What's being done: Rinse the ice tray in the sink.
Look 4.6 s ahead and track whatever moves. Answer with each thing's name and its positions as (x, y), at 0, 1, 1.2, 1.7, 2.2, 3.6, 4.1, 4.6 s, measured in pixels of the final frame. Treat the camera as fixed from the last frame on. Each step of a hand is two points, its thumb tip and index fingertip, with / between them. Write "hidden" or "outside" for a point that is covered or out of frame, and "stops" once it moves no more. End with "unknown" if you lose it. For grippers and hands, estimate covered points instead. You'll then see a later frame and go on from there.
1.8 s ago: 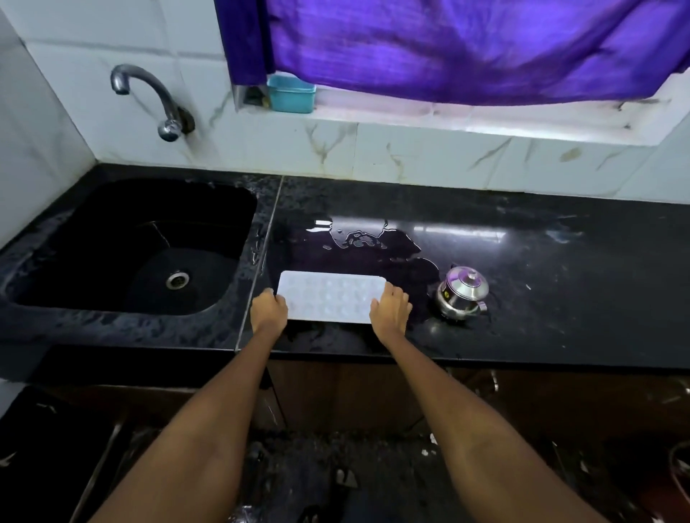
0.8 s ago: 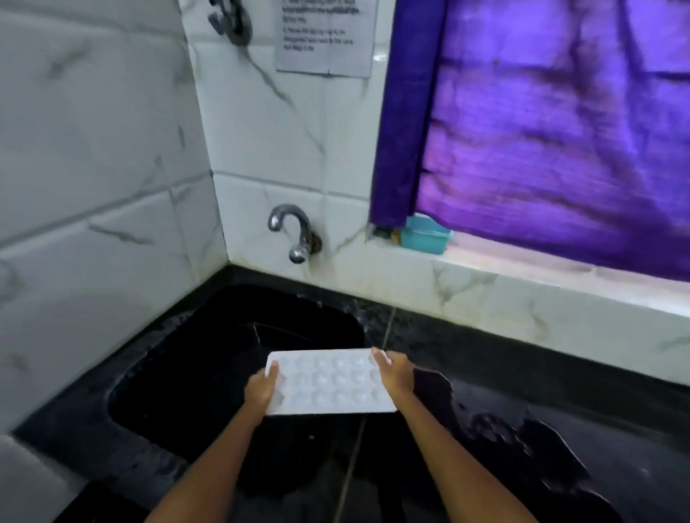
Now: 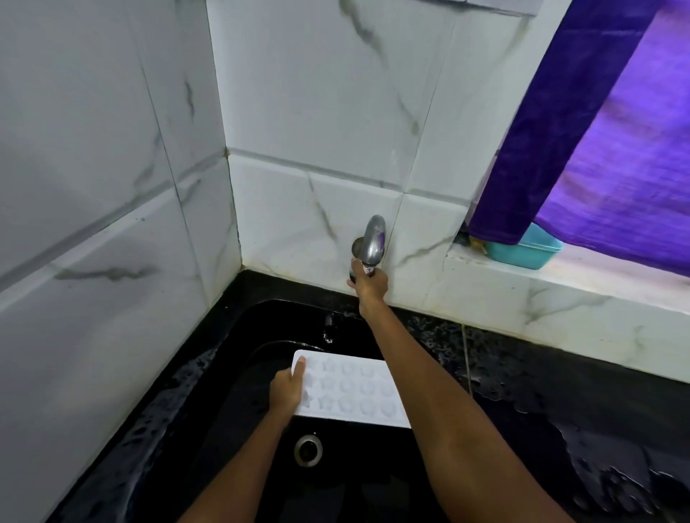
white ice tray: (354, 388) (396, 362) (406, 355) (393, 355) (387, 340) (368, 349) (344, 354) (359, 354)
left hand: (300, 360)/(300, 388) (323, 337)/(330, 354) (331, 330)/(345, 350) (318, 330)/(326, 350) (310, 330)/(321, 347) (292, 330)/(304, 350) (266, 338)/(275, 355) (283, 340)/(293, 358)
right hand: (350, 264)/(354, 269) (356, 335)/(344, 337) (339, 342)/(346, 348) (342, 354)/(348, 352) (336, 353)/(335, 330) (347, 346)/(362, 334) (318, 353)/(332, 334) (330, 354)/(344, 335)

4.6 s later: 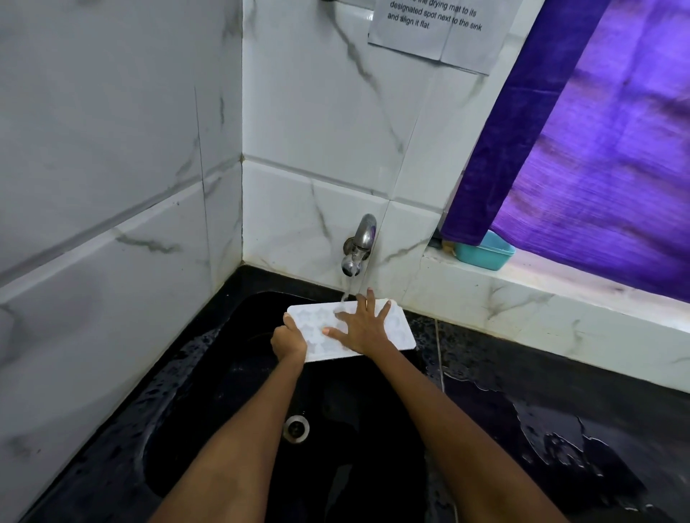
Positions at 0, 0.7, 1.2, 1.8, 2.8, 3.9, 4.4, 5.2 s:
white ice tray: (349, 330) (335, 333) (329, 334) (331, 339) (309, 341) (303, 348) (304, 363) (295, 360)
left hand: (286, 314)/(292, 333) (269, 317)/(278, 337) (263, 317)/(271, 337) (268, 323)/(276, 343) (241, 324)/(253, 345) (234, 328)/(245, 350) (268, 344)/(263, 364) (250, 340)/(249, 364)
right hand: (325, 327)/(337, 315) (327, 329)/(340, 317) (320, 331)/(336, 318) (327, 333)/(337, 323) (323, 333)/(333, 326) (332, 335)/(343, 329) (354, 368)/(359, 359) (353, 340)/(340, 333)

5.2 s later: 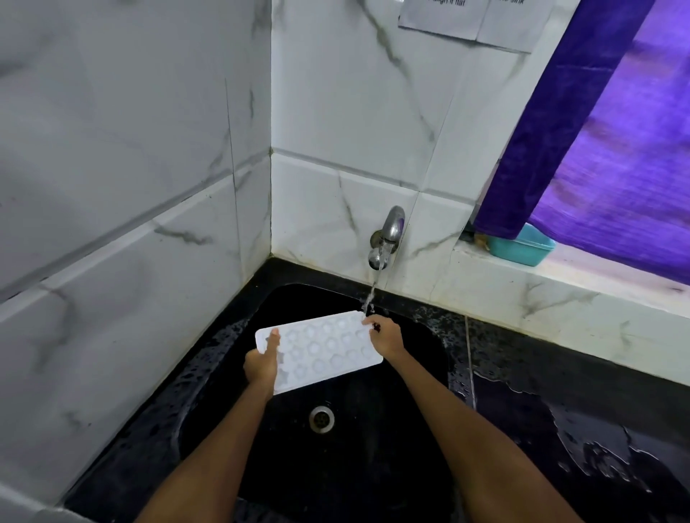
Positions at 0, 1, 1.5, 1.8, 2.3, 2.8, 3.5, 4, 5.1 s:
white ice tray: (320, 352) (327, 326) (327, 324) (333, 317) (343, 324) (338, 323) (360, 314) (363, 316) (372, 310)
left hand: (277, 330)/(276, 354) (284, 304)/(284, 329) (286, 304)/(284, 329) (292, 302)/(294, 323) (303, 308)/(304, 330) (299, 307)/(299, 329) (316, 295)/(314, 319) (320, 297)/(316, 321) (330, 292)/(328, 315)
right hand: (379, 333)/(365, 326) (361, 316)/(371, 311) (359, 316)/(370, 306) (360, 313)/(370, 299) (360, 323)/(370, 313) (358, 324)/(369, 310) (359, 322)/(369, 307) (355, 322)/(372, 310) (354, 324)/(366, 307)

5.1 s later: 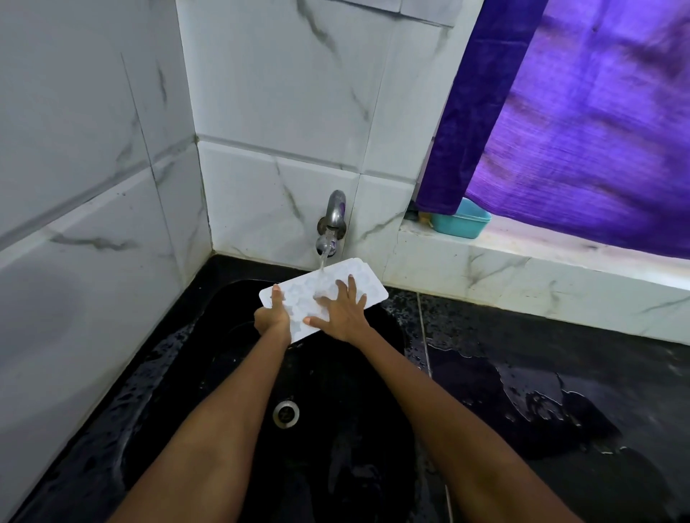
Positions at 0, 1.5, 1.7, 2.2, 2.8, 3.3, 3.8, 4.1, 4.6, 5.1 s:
white ice tray: (325, 299) (334, 304) (339, 298) (341, 295) (339, 299) (271, 337) (314, 316) (330, 295) (342, 286) (349, 293)
left hand: (278, 287)/(280, 310) (285, 288)/(287, 312) (290, 284)/(297, 307) (289, 278)/(298, 302) (289, 280)/(292, 303) (287, 309)/(261, 312) (273, 292)/(269, 319) (282, 284)/(291, 307) (290, 280)/(315, 297) (297, 283)/(317, 302)
right hand: (307, 316)/(319, 297) (314, 313)/(331, 298) (312, 311)/(322, 300) (313, 314)/(320, 298) (315, 318)/(318, 301) (344, 333)/(343, 327) (325, 285)/(316, 286) (323, 310)/(308, 305) (311, 311)/(309, 299) (314, 316)/(312, 302)

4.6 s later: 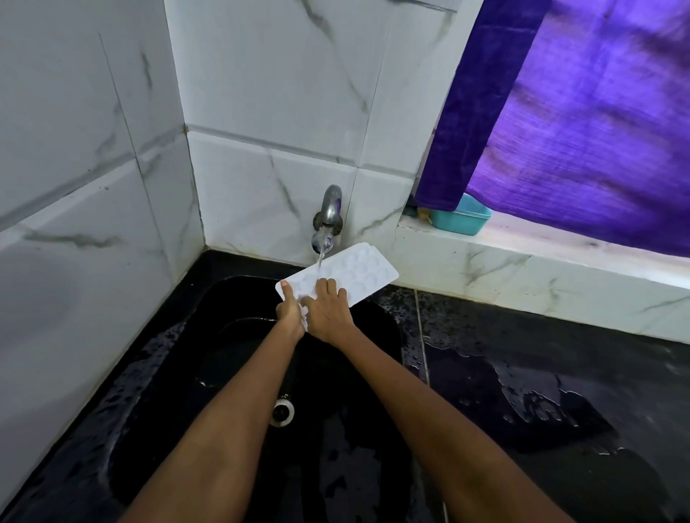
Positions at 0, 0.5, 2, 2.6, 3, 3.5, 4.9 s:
white ice tray: (337, 285) (346, 291) (265, 353) (302, 346) (298, 349) (300, 351) (298, 331)
left hand: (284, 277)/(310, 296) (292, 281)/(312, 301) (251, 324)/(256, 342) (283, 317)/(285, 337) (278, 320)/(283, 339) (278, 322)/(283, 341) (276, 305)/(278, 325)
right hand: (306, 310)/(304, 298) (309, 315)/(307, 301) (279, 352)/(278, 344) (296, 310)/(308, 293) (295, 313)/(308, 298) stops

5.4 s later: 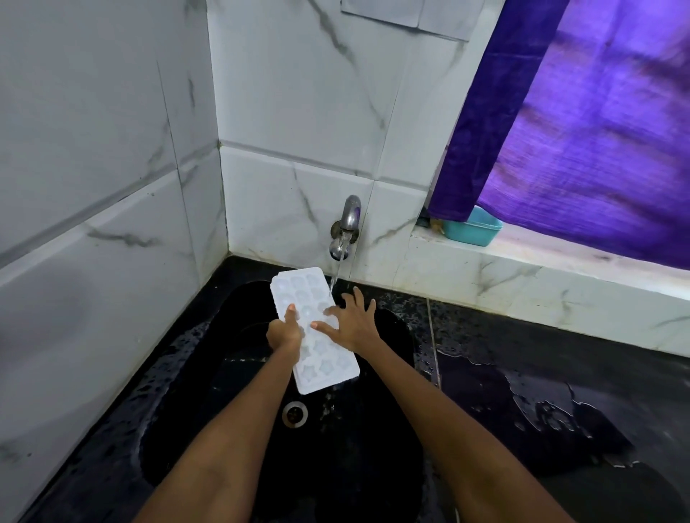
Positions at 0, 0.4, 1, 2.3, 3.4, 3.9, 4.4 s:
white ice tray: (314, 329) (323, 319) (325, 317) (312, 304) (306, 287) (293, 286) (300, 291)
left hand: (293, 305)/(296, 324) (301, 296)/(306, 315) (303, 295)/(307, 312) (291, 284)/(296, 302) (284, 273)/(295, 287) (268, 272)/(278, 286) (274, 283)/(289, 292)
right hand: (314, 322)/(328, 313) (317, 319)/(331, 299) (320, 319)/(334, 299) (320, 316)/(332, 300) (320, 312)/(334, 295) (324, 319)/(327, 305) (338, 298)/(352, 296)

